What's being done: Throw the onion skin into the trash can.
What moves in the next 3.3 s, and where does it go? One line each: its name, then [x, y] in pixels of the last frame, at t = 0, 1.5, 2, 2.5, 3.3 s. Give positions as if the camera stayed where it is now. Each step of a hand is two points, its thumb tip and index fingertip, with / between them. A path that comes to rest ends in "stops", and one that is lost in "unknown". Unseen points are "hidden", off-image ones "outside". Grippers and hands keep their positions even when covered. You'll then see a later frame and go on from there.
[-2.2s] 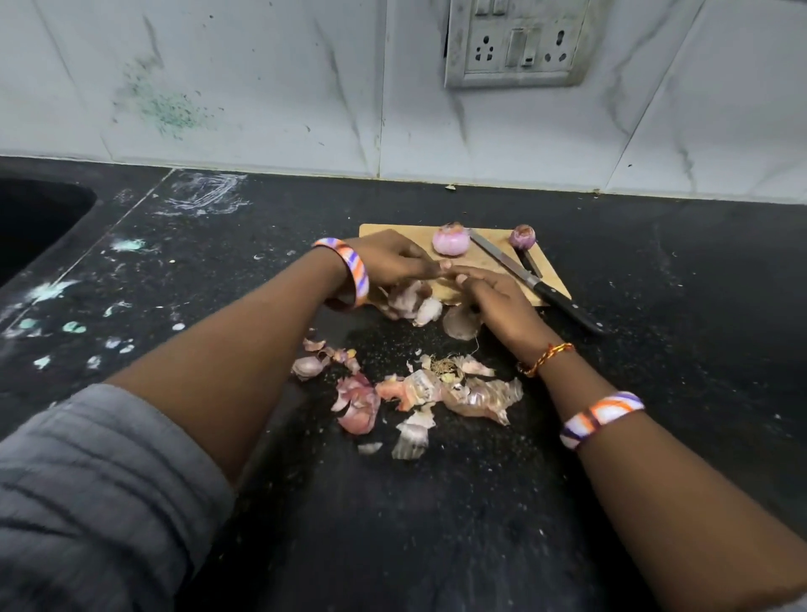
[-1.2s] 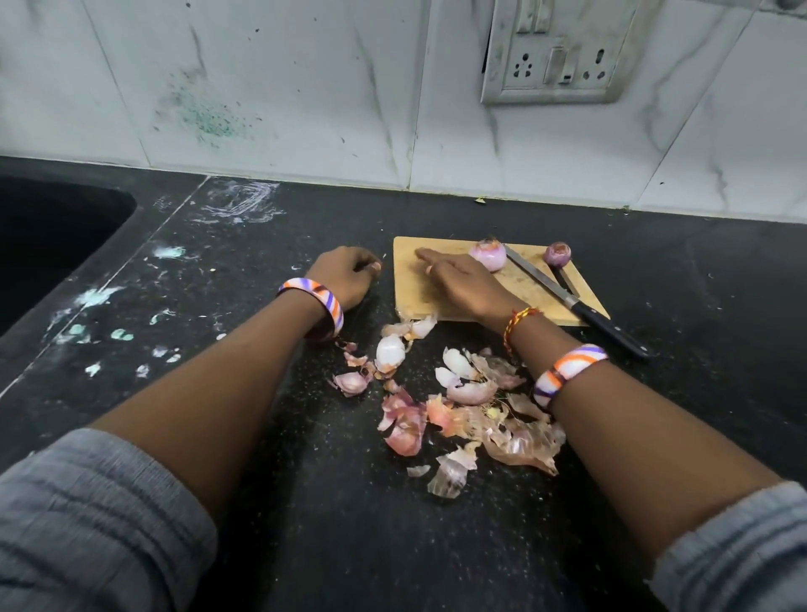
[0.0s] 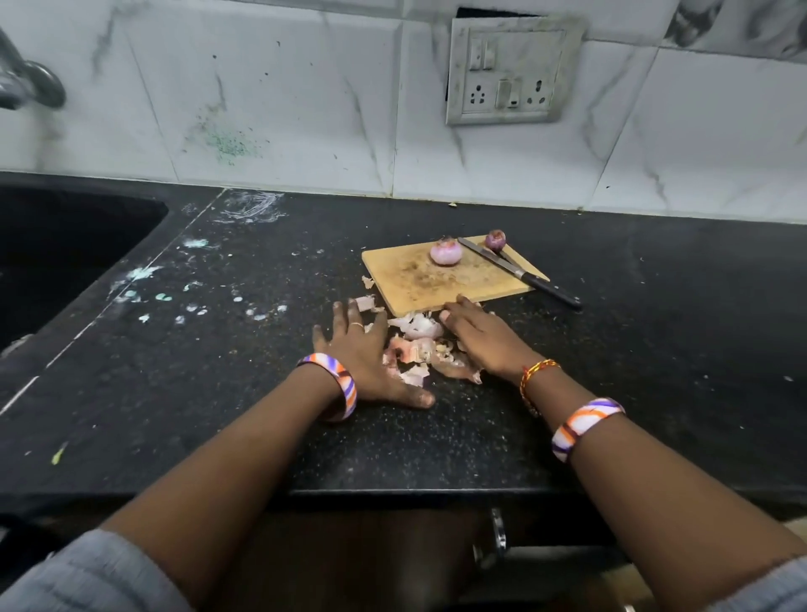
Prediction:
pile of onion skins: [417, 350] [399, 328] [335, 337] [247, 292] [316, 401]
left hand: [426, 401]/[382, 307] [401, 328]/[397, 302] [326, 278]/[359, 310] [251, 261]/[248, 270] [357, 373]/[361, 397]
right hand: [443, 311]/[441, 297] [396, 332]/[376, 327] [352, 286]/[319, 280] [306, 342]/[320, 312] [449, 412]/[432, 402]

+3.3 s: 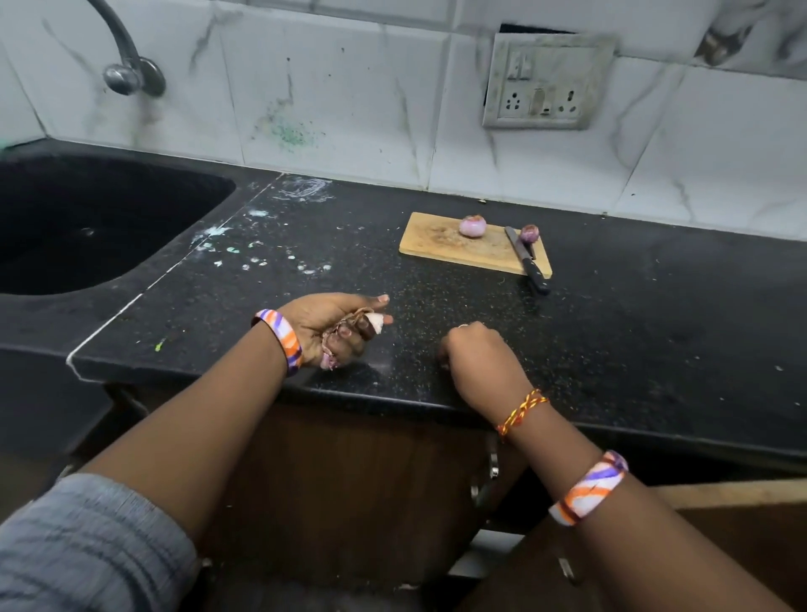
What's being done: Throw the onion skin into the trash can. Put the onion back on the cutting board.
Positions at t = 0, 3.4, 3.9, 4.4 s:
pile of onion skins: [351, 334] outside outside hidden
right hand: [459, 351]/[445, 346] [87, 529]/[89, 514] [324, 325]/[326, 335] [446, 251]/[437, 256]

